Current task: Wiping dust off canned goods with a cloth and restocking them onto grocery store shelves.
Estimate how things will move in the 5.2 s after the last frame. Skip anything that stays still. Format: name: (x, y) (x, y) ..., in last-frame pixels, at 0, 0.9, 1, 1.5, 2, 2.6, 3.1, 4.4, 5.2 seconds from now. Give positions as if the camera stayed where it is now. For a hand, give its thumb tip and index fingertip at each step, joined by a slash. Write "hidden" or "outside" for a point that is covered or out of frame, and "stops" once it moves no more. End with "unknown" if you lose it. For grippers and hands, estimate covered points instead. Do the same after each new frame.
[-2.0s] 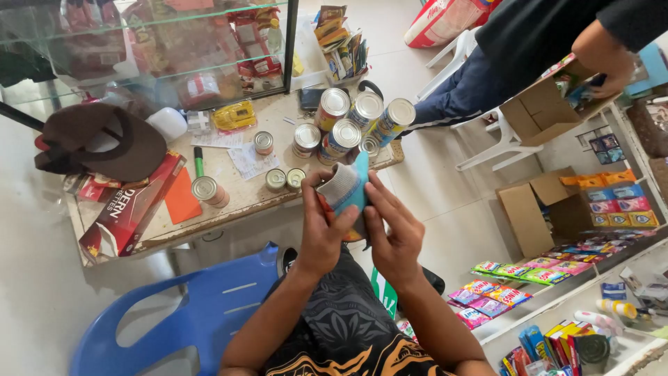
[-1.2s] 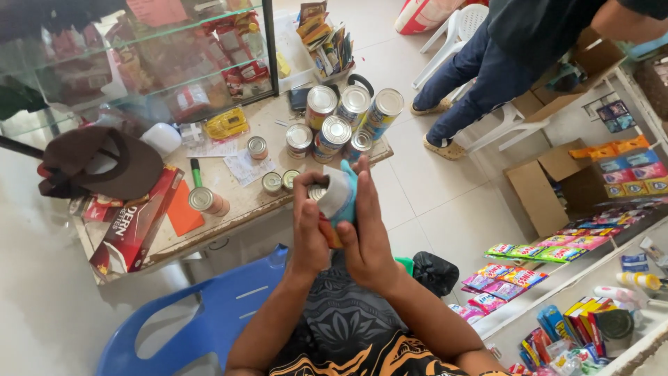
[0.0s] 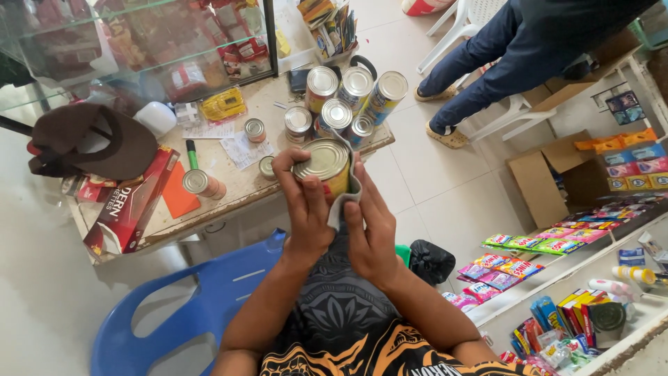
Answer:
red and yellow labeled can: (324, 173) (347, 173) (348, 178) (342, 172) (343, 157) (356, 177) (362, 196) (342, 162) (348, 172)
blue and gray cloth: (349, 188) (370, 184) (371, 185) (361, 183) (360, 164) (372, 185) (383, 190) (360, 185) (356, 194)
left hand: (313, 184)/(311, 155) (352, 177)/(342, 159) (353, 182)/(343, 162) (348, 169)/(340, 155) (347, 151)/(342, 140) (362, 172)/(356, 161) (386, 200)/(365, 174) (354, 157)/(342, 139) (345, 170)/(349, 154)
right hand: (345, 201)/(352, 161) (372, 193)/(373, 157) (378, 191)/(371, 162) (374, 175)/(365, 154) (371, 165)/(370, 130) (351, 202)/(381, 159) (370, 200)/(374, 167) (364, 193)/(375, 144) (347, 207)/(366, 156)

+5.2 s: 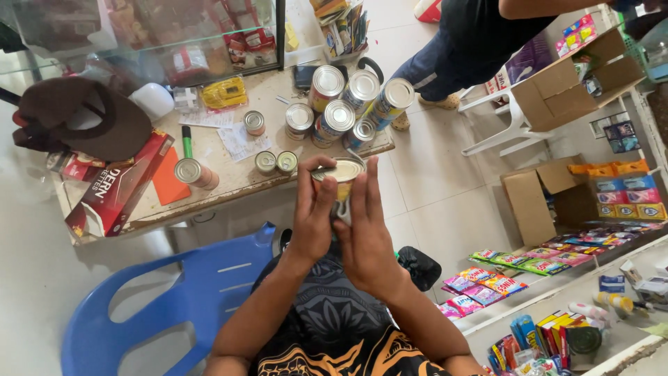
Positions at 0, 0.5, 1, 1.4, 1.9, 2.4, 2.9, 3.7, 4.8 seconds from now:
red and yellow labeled can: (339, 183) (349, 192) (342, 204) (321, 190) (286, 197) (259, 194) (246, 199) (278, 212) (289, 152)
blue and gray cloth: (345, 207) (360, 206) (359, 199) (337, 203) (303, 182) (285, 213) (261, 229) (301, 206) (295, 129)
left hand: (336, 181)/(342, 164) (343, 189)/(354, 176) (338, 193)/(349, 180) (324, 191)/(331, 171) (301, 208)/(291, 176) (250, 194)/(260, 168) (231, 201)/(247, 177) (279, 210)/(287, 191) (278, 148)/(269, 128)
right hand: (335, 218)/(359, 170) (350, 227)/(371, 175) (357, 209)/(377, 153) (331, 214)/(340, 162) (307, 221)/(321, 165) (279, 239)/(292, 178) (259, 257)/(270, 191) (305, 211)/(317, 157) (326, 158)/(314, 122)

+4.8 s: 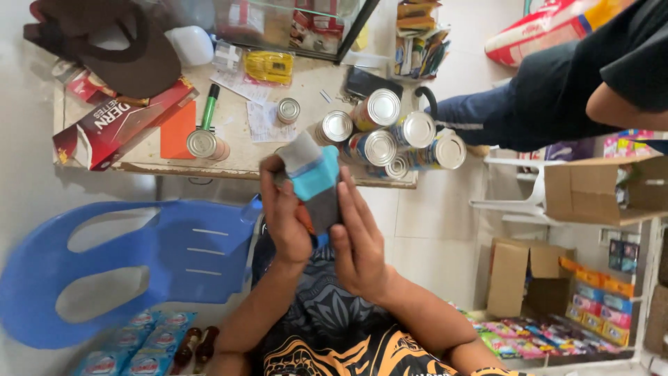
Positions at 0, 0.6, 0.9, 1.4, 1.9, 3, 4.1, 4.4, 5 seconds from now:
red and yellow labeled can: (300, 198) (303, 209) (329, 221) (335, 264) (295, 274) (311, 269) (292, 288) (317, 316) (314, 290)
blue and gray cloth: (316, 183) (329, 200) (352, 215) (351, 285) (292, 307) (297, 310) (313, 317) (339, 330) (329, 315)
left hand: (290, 187)/(289, 156) (332, 223)/(295, 167) (363, 229)/(336, 188) (353, 285)/(352, 243) (261, 252)/(296, 234) (290, 251)/(318, 228) (300, 311)/(303, 257) (326, 326)/(334, 281) (315, 316)/(320, 265)
right hand: (336, 227)/(339, 183) (347, 220)/(355, 212) (371, 215)/(375, 207) (370, 274)/(377, 258) (303, 315)/(314, 306) (327, 295)/(330, 296) (308, 325)/(337, 277) (344, 351)/(374, 255) (303, 324)/(366, 260)

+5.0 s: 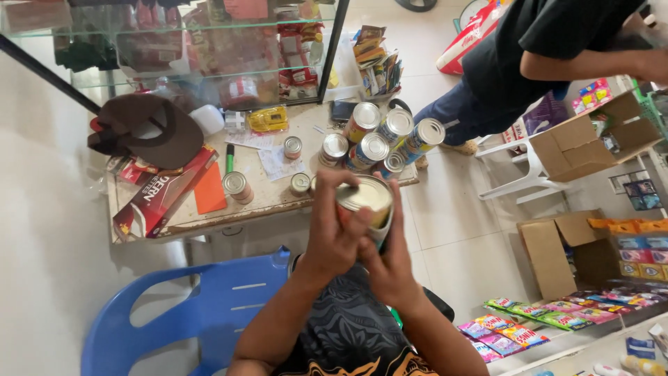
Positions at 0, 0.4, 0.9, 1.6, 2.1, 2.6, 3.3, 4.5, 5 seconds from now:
red and yellow labeled can: (364, 207) (372, 214) (367, 210) (360, 213) (369, 216) (369, 217) (364, 230) (394, 224) (383, 195)
blue and gray cloth: (382, 230) (395, 225) (385, 212) (366, 233) (373, 242) (379, 250) (375, 246) (402, 249) (391, 220)
left hand: (372, 211)/(363, 184) (366, 215)/(372, 189) (367, 211)/(365, 183) (360, 208)/(359, 184) (366, 209)/(369, 189) (363, 211)/(366, 188) (357, 225)/(362, 202) (339, 231)/(352, 226) (342, 319)/(312, 334)
right hand: (364, 239)/(396, 181) (369, 237)/(401, 175) (378, 233)/(401, 174) (396, 217)/(387, 173) (395, 222)/(398, 179) (386, 247)/(406, 195) (392, 235)/(396, 185) (376, 245)/(425, 195) (366, 211)/(402, 166)

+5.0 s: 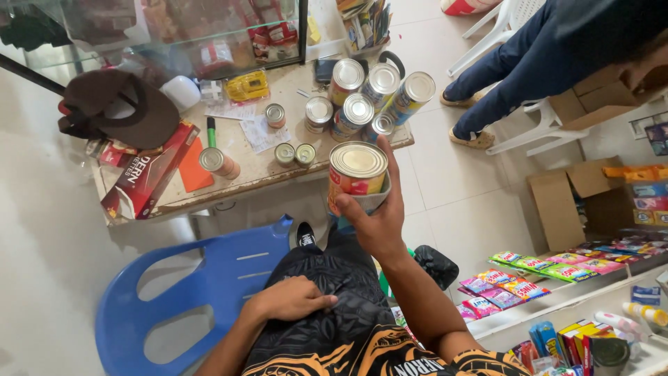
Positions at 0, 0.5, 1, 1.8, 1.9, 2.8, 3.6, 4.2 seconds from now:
red and yellow labeled can: (357, 175) (370, 175) (330, 194) (316, 203) (308, 200) (323, 200) (337, 223) (321, 202)
blue and gray cloth: (367, 203) (380, 203) (351, 219) (332, 236) (326, 244) (325, 254) (351, 223) (329, 252)
left hand: (333, 299)/(304, 313) (327, 270)/(326, 287) (310, 196)/(326, 161) (314, 214)/(309, 163) (308, 216)/(292, 161) (319, 211)/(316, 175) (331, 221)/(354, 194) (314, 209)/(319, 176)
right hand: (338, 196)/(379, 140) (349, 199)/(402, 136) (337, 231)/(366, 159) (343, 244)/(355, 160) (325, 260)/(349, 173) (346, 240)/(376, 166) (374, 217)/(387, 127) (335, 239)/(375, 167)

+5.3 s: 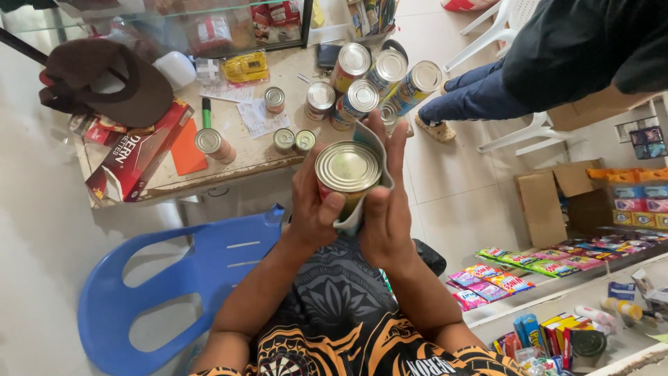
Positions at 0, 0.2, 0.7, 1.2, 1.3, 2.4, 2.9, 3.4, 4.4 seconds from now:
red and yellow labeled can: (348, 178) (352, 183) (353, 171) (344, 170) (336, 168) (343, 170) (348, 169) (352, 176) (361, 183)
blue and gray cloth: (374, 183) (369, 203) (371, 176) (361, 197) (354, 199) (351, 202) (363, 189) (357, 212) (393, 170)
left hand: (341, 196)/(348, 150) (340, 199)/(355, 158) (356, 184)/(354, 153) (332, 180)/(350, 156) (327, 180)/(336, 151) (337, 187)/(344, 154) (349, 186)/(351, 153) (344, 190)/(358, 158) (379, 219)/(360, 155)
right hand: (378, 191)/(400, 122) (408, 172)/(380, 116) (377, 189)/(413, 125) (388, 192)/(389, 125) (362, 207)/(386, 135) (370, 192)/(397, 127) (371, 189)/(404, 130) (394, 189)/(394, 123) (433, 170)/(407, 111)

